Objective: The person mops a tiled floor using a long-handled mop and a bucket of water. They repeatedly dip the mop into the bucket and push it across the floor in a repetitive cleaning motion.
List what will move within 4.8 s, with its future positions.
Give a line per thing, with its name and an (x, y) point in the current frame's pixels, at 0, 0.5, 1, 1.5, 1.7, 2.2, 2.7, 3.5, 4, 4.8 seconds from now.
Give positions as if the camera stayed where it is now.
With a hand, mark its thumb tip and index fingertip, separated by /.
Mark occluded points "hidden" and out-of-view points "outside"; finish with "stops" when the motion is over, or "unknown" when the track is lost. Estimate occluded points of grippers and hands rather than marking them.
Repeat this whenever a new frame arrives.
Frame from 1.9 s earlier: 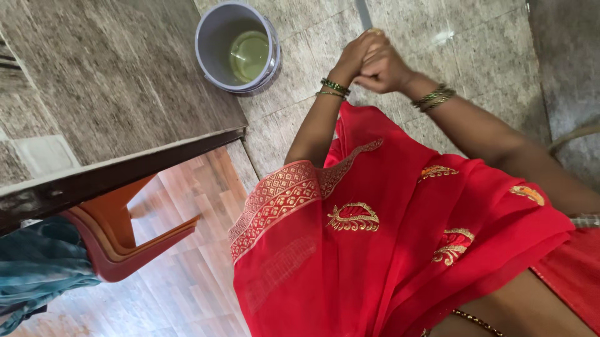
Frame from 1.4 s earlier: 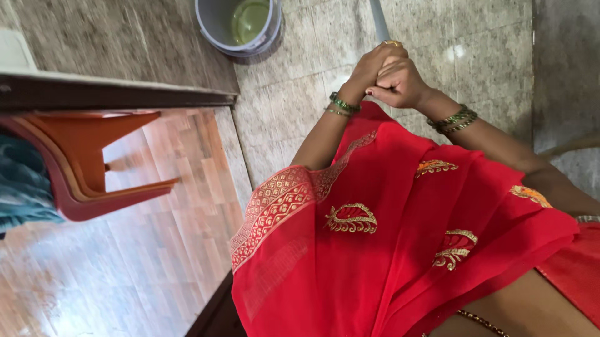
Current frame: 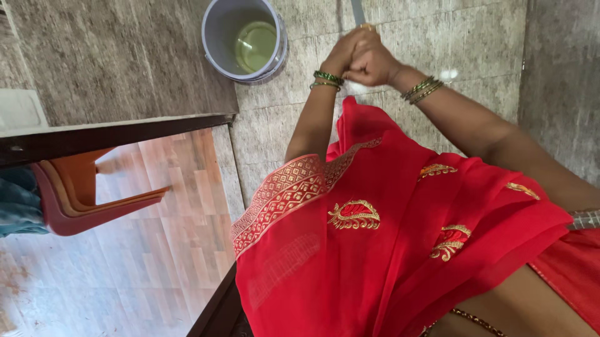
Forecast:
mop with long grey handle and blue head: (357, 10) (373, 76) (395, 158) (368, 85) (355, 39) (363, 29) (398, 139) (389, 84) outside (423, 156)
left hand: (364, 30)/(372, 28) (396, 120)/(398, 117) (421, 209)/(421, 195) (392, 137)/(394, 110) (366, 68)/(370, 53) (383, 72)/(385, 69) (420, 176)/(421, 169) (398, 135)/(406, 121) (396, 38)/(403, 37) (442, 209)/(442, 201)
right hand: (349, 74)/(368, 77) (370, 155)/(393, 151) (400, 249)/(421, 240) (374, 169)/(399, 161) (349, 103)/(374, 101) (361, 99)/(380, 102) (399, 198)/(416, 209) (385, 162)/(404, 165) (375, 65)/(390, 72) (426, 221)/(434, 232)

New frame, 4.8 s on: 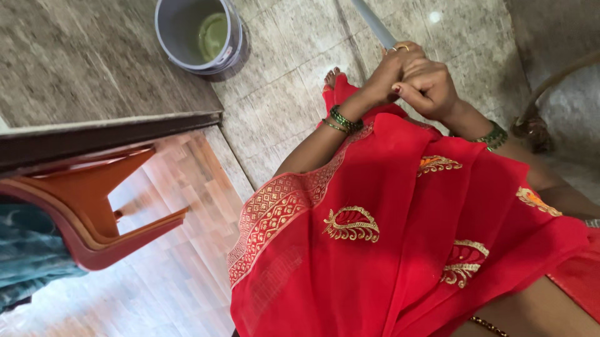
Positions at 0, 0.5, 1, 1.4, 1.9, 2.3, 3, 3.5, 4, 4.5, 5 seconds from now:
mop with long grey handle and blue head: (369, 19) (366, 25) outside outside outside (361, 36) outside outside (332, 58) outside outside
left hand: (419, 77)/(415, 68) (400, 97)/(409, 77) outside outside (408, 44)/(412, 37) (389, 115)/(396, 105) outside (365, 12)/(363, 10) (361, 125)/(363, 120) (348, 70)/(348, 62) outside
right hand: (397, 85)/(413, 96) (385, 121)/(400, 116) outside outside (383, 42)/(398, 60) (363, 128)/(375, 135) outside (328, 30)/(343, 39) (334, 147)/(347, 155) (311, 96)/(334, 95) outside

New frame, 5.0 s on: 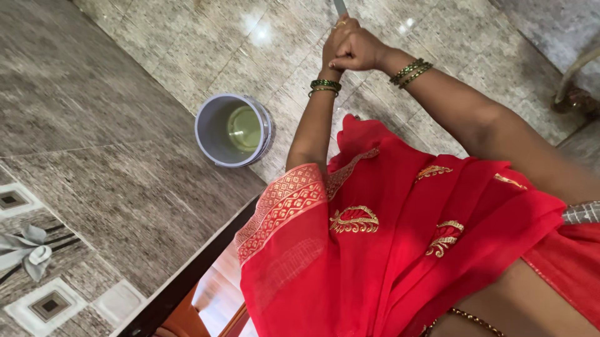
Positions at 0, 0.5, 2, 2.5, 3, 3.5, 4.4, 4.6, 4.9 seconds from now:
mop with long grey handle and blue head: (339, 7) (365, 82) (351, 87) (378, 187) (373, 232) (346, 136) (379, 215) (382, 257) (381, 263)
left hand: (360, 34)/(357, 30) (394, 117)/(389, 115) (375, 133)/(373, 134) (402, 222)/(401, 215) (398, 257)/(401, 243) (354, 170)/(358, 159) (403, 252)/(405, 245) (402, 287)/(404, 280) (392, 296)/(396, 289)
right hand: (336, 65)/(358, 64) (370, 148)/(390, 148) (355, 157)/(366, 161) (384, 244)/(392, 246) (383, 328)/(398, 310) (333, 214)/(346, 208) (378, 276)/(390, 285) (378, 320)/(389, 329) outside

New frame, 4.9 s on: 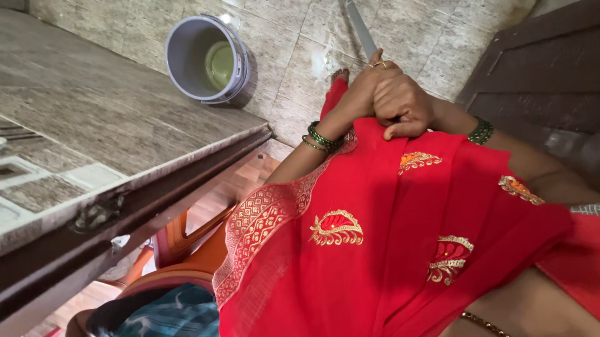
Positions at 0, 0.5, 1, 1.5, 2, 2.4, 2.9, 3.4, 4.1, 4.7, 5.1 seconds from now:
mop with long grey handle and blue head: (359, 25) outside outside (363, 22) (364, 43) outside outside (370, 71) (376, 30) outside (388, 60)
left hand: (399, 93)/(400, 81) outside outside (394, 91)/(394, 82) (387, 122)/(388, 114) (364, 35)/(363, 33) (370, 38)/(368, 39) (382, 142)/(386, 138) (373, 101)/(373, 103) (381, 66)/(383, 64) (379, 146)/(387, 141)
right hand: (384, 134)/(400, 119) (329, 15)/(351, 14) (335, 7)/(354, 14) (367, 101)/(378, 112) (362, 137)/(379, 147) (328, 55)/(344, 62) (335, 56)/(351, 66) (360, 145)/(368, 160) (336, 107)/(345, 119) (345, 71)/(359, 86) (354, 142)/(361, 155)

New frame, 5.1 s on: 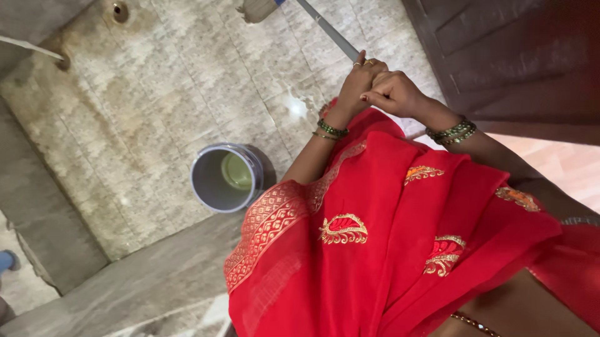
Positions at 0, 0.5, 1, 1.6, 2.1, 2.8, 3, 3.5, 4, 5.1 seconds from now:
mop with long grey handle and blue head: (325, 26) (344, 62) outside outside (373, 61) outside outside outside (381, 61) outside
left hand: (386, 85)/(387, 76) (396, 130)/(402, 114) (346, 53)/(347, 44) (381, 56)/(381, 51) (411, 131)/(412, 117) (380, 17)/(381, 18) (364, 6)/(362, 9) (391, 50)/(388, 49) (440, 124)/(438, 112) (351, 26)/(350, 24)
right hand: (364, 99)/(380, 103) (379, 141)/(398, 145) (321, 75)/(341, 72) (357, 71)/(370, 74) (406, 161)/(418, 151) (359, 48)/(380, 43) (342, 41)/(365, 35) (372, 82)/(393, 79) (457, 166)/(470, 149) (333, 61)/(352, 54)

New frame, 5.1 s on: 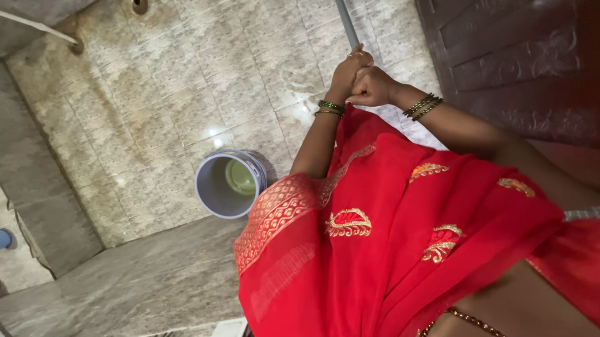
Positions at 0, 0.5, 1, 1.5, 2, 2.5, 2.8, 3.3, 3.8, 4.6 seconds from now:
mop with long grey handle and blue head: (346, 21) (380, 95) (378, 108) (328, 20) (343, 48) (383, 132) (364, 120) (292, 36) (319, 54) (366, 123)
left hand: (370, 67)/(369, 64) (420, 133)/(417, 129) (438, 147)/(441, 133) (369, 54)/(365, 43) (375, 74)/(375, 71) (432, 155)/(430, 146) (427, 148)/(425, 138) (348, 70)/(345, 59) (365, 80)/(364, 78) (428, 130)/(424, 118)
right hand: (349, 101)/(368, 97) (411, 179)/(434, 166) (455, 196)/(473, 184) (348, 75)/(371, 69) (363, 110)/(380, 104) (439, 207)/(461, 189) (441, 202)/(460, 182) (341, 107)/(355, 94) (368, 124)/(381, 111) (468, 190)/(479, 163)

